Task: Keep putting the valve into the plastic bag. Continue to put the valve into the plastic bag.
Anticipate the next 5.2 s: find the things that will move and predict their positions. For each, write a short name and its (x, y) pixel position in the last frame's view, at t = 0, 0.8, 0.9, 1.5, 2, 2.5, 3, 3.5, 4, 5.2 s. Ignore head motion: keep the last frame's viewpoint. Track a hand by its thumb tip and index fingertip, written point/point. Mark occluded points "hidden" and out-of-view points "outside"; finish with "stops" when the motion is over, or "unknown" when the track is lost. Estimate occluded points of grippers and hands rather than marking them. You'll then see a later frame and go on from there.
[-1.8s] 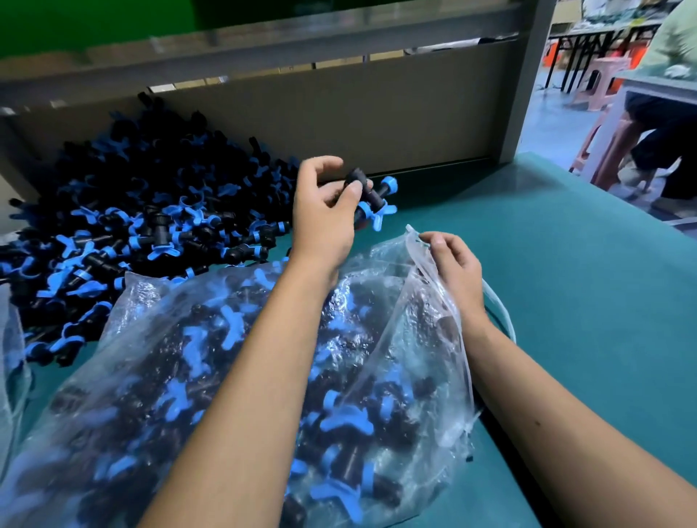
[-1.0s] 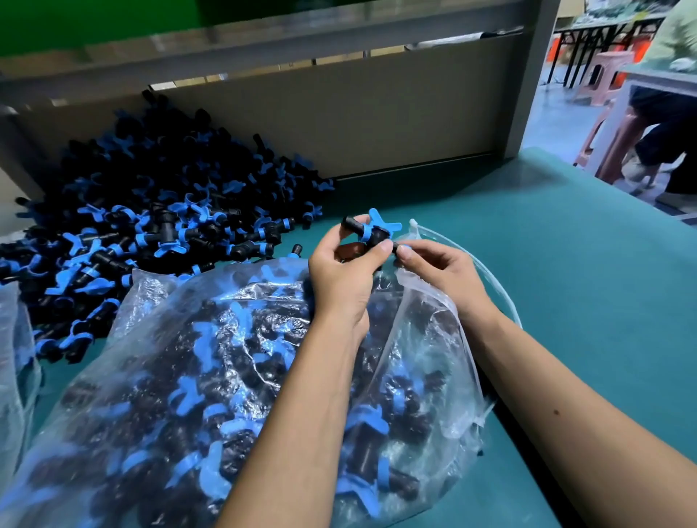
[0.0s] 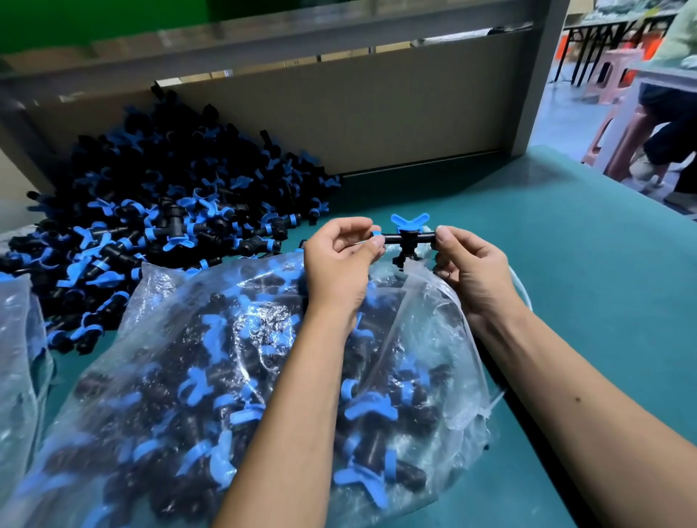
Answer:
clear plastic bag of valves: (259, 392) (259, 392) (259, 392) (261, 381) (261, 381) (280, 390) stops
black valve with blue handle: (408, 237) (399, 229) (410, 233) (446, 224) hidden hidden hidden hidden hidden hidden
black valve with blue handle: hidden hidden hidden hidden hidden hidden (340, 234) (392, 252) (389, 240) (399, 243)
left hand: (378, 246)/(370, 229) (398, 222)/(387, 234) (400, 220)/(391, 233) (365, 255)/(376, 258) (397, 233)/(416, 222) (300, 249)/(312, 238) (327, 226)/(343, 218) (381, 246)/(388, 245) (370, 238)/(371, 237) (383, 244)/(375, 235)
right hand: (436, 235)/(434, 235) (402, 256)/(417, 236) (409, 249)/(417, 237) (456, 226)/(448, 230) (406, 283)/(415, 280) (401, 274)/(430, 297) (417, 247)/(424, 277) (424, 234)/(417, 216) (419, 235)/(394, 242) (414, 250)/(412, 243)

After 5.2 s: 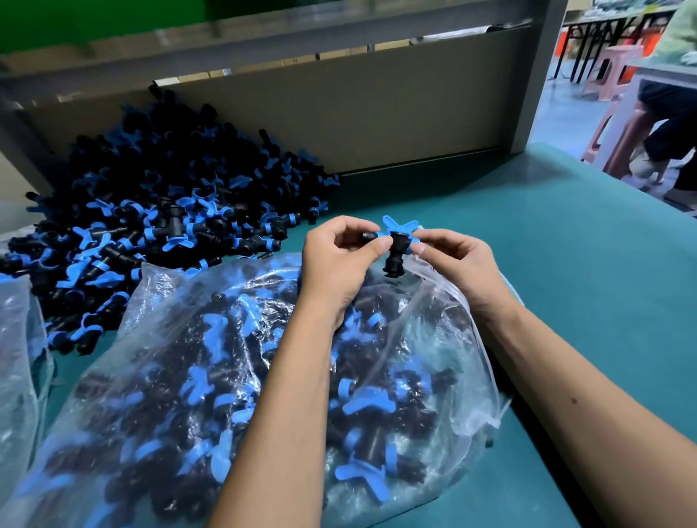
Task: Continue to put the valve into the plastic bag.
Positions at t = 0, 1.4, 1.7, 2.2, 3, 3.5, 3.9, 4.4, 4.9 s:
clear plastic bag of valves: (259, 388) (260, 385) (263, 389) (270, 405) stops
black valve with blue handle: hidden hidden hidden hidden hidden hidden (247, 253) (378, 231) (402, 256)
left hand: (382, 243)/(375, 234) (379, 223)/(378, 223) (391, 242)/(421, 213) (249, 257)/(263, 269) (223, 265)/(231, 271) (216, 272)/(232, 267) (204, 273)/(229, 268) (354, 225)/(341, 231) (392, 266)/(380, 256)
right hand: (413, 248)/(412, 241) (405, 277)/(408, 274) (398, 282)/(405, 291) (377, 149)/(380, 174) (270, 261)/(268, 263) (259, 270)/(252, 268) (265, 253)/(261, 246) (402, 240)/(404, 221) (418, 257)/(414, 245)

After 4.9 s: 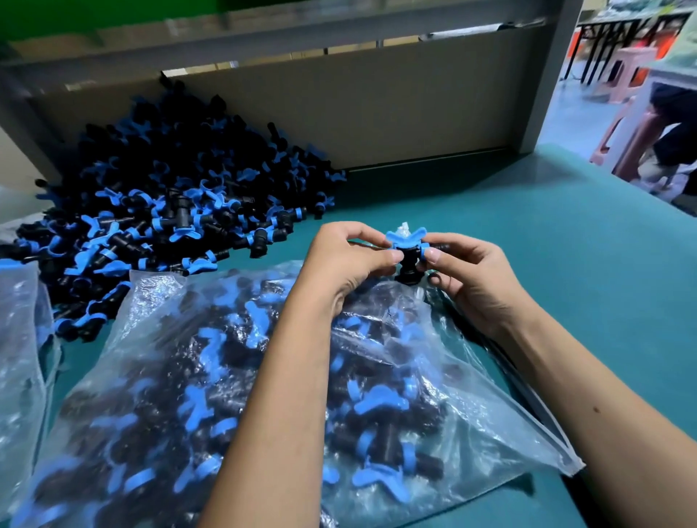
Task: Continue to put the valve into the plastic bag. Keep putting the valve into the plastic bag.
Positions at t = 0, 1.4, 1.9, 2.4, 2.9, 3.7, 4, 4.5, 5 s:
clear plastic bag of valves: (278, 397) (277, 393) (275, 389) (277, 383) (284, 400) stops
black valve with blue handle: (408, 253) (462, 207) (463, 236) hidden hidden hidden hidden hidden hidden
black valve with blue handle: (259, 241) (259, 241) (259, 241) (259, 241) (259, 241) (253, 244) (253, 247) (311, 209) (400, 246)
left hand: (398, 262)/(387, 252) (407, 253)/(435, 248) (395, 268)/(400, 285) (412, 219)/(442, 219) (338, 213)/(369, 184) (194, 278)/(213, 278) (194, 285)/(216, 271) (304, 216)/(300, 232) (390, 255)/(389, 240)
right hand: (425, 254)/(421, 242) (480, 220)/(463, 230) (481, 222)/(476, 234) (404, 266)/(420, 279) (409, 266)/(410, 278) (256, 259)/(246, 245) (257, 259)/(257, 254) (324, 238)/(318, 235) (425, 239)/(419, 239)

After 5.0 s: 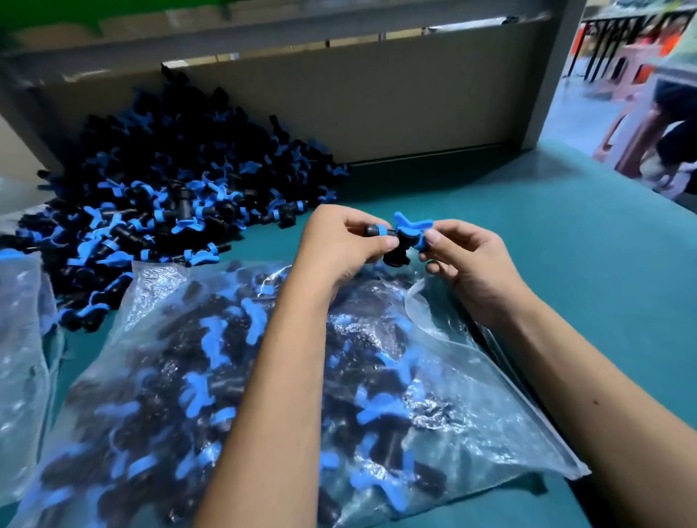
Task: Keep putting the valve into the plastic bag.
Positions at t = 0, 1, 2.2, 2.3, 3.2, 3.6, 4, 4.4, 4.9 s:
clear plastic bag of valves: (283, 392) (283, 392) (299, 380) (298, 382) (296, 391) (296, 391) (296, 391) (280, 395) (286, 393)
black valve with blue handle: (402, 238) (408, 227) (433, 261) hidden hidden hidden hidden hidden hidden
black valve with blue handle: hidden hidden hidden hidden hidden hidden hidden (178, 252) (250, 246)
left hand: (392, 247)/(391, 232) (384, 229)/(369, 235) (362, 215)/(379, 219) (367, 211)/(388, 208) (337, 223)/(367, 205) (179, 246)/(209, 244) (139, 275)/(140, 274) (164, 279)/(150, 284) (178, 290)/(180, 263)
right hand: (427, 232)/(421, 231) (434, 226)/(437, 217) (437, 239)/(436, 248) (410, 255)/(411, 263) (443, 206)/(445, 220) (252, 210)/(264, 219) (220, 255)/(158, 257) (169, 272)/(168, 256) (251, 256)/(247, 245)

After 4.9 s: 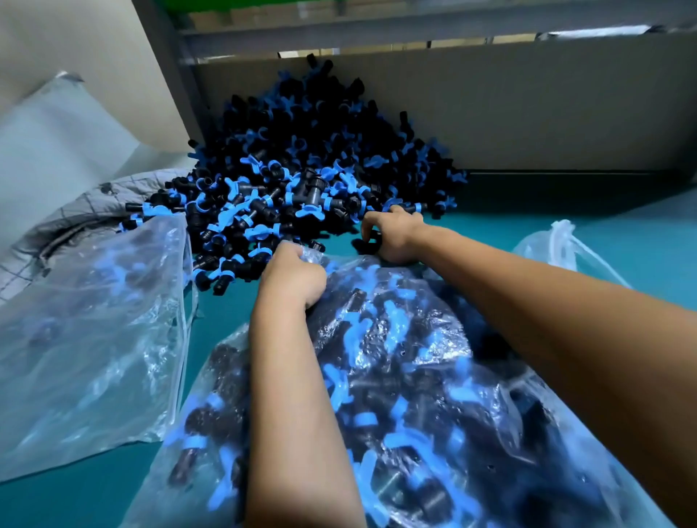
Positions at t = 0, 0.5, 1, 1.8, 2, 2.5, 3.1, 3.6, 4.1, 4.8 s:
clear plastic bag of valves: (370, 397) (379, 402) (379, 402) (379, 402) (379, 402) (379, 402) (375, 386) (378, 383) (435, 382) (413, 397)
black valve with blue handle: (368, 242) (470, 201) (551, 265) (550, 276) (560, 267) (602, 232) (671, 239) (696, 246) (661, 319) hidden
left hand: (304, 275)/(305, 247) (340, 225)/(348, 206) (532, 253)/(525, 258) (540, 287)/(522, 273) (533, 270)/(528, 269) (578, 215)/(584, 244) (571, 326)/(577, 353) (583, 372)/(592, 367) (608, 223)/(601, 220) (541, 249)/(548, 254)
right hand: (367, 252)/(364, 241) (461, 188)/(448, 191) (598, 263)/(581, 254) (569, 276)/(572, 262) (606, 260)/(612, 251) (605, 254)/(602, 250) (680, 257)/(656, 258) outside (648, 278)/(641, 291) (611, 253)/(612, 260)

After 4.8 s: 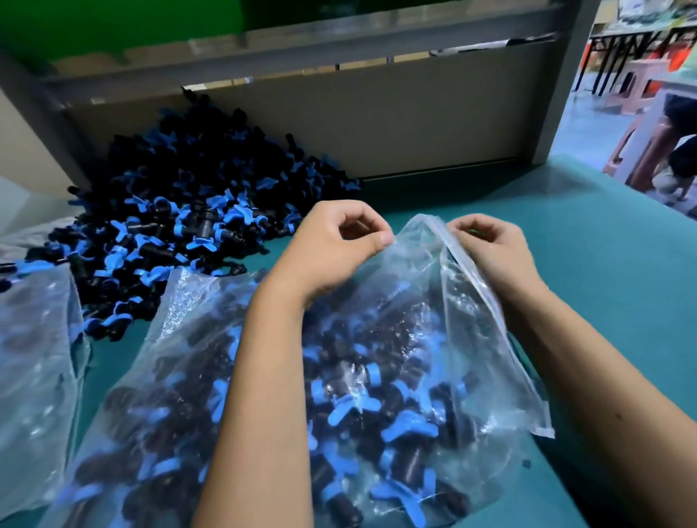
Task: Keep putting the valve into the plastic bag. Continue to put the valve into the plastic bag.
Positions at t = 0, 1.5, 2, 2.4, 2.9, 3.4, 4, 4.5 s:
clear plastic bag of valves: (305, 392) (293, 401) (293, 401) (293, 401) (293, 401) (293, 401) (293, 401) (289, 398)
black valve with blue handle: hidden (389, 216) (399, 248) (395, 246) (398, 242) (396, 225) (406, 210) (434, 216)
left hand: (382, 241)/(385, 244) (361, 226)/(360, 225) (388, 257)/(382, 243) (386, 251)/(376, 243) (390, 250)/(382, 239) (376, 229)/(364, 233) (406, 208)/(386, 224) (408, 285)/(388, 252)
right hand: (442, 234)/(442, 240) (401, 225)/(394, 233) (408, 243)/(410, 247) (404, 249)/(409, 241) (405, 248)/(412, 239) (400, 246)/(427, 219) (410, 242)/(418, 216) (449, 228)/(438, 232)

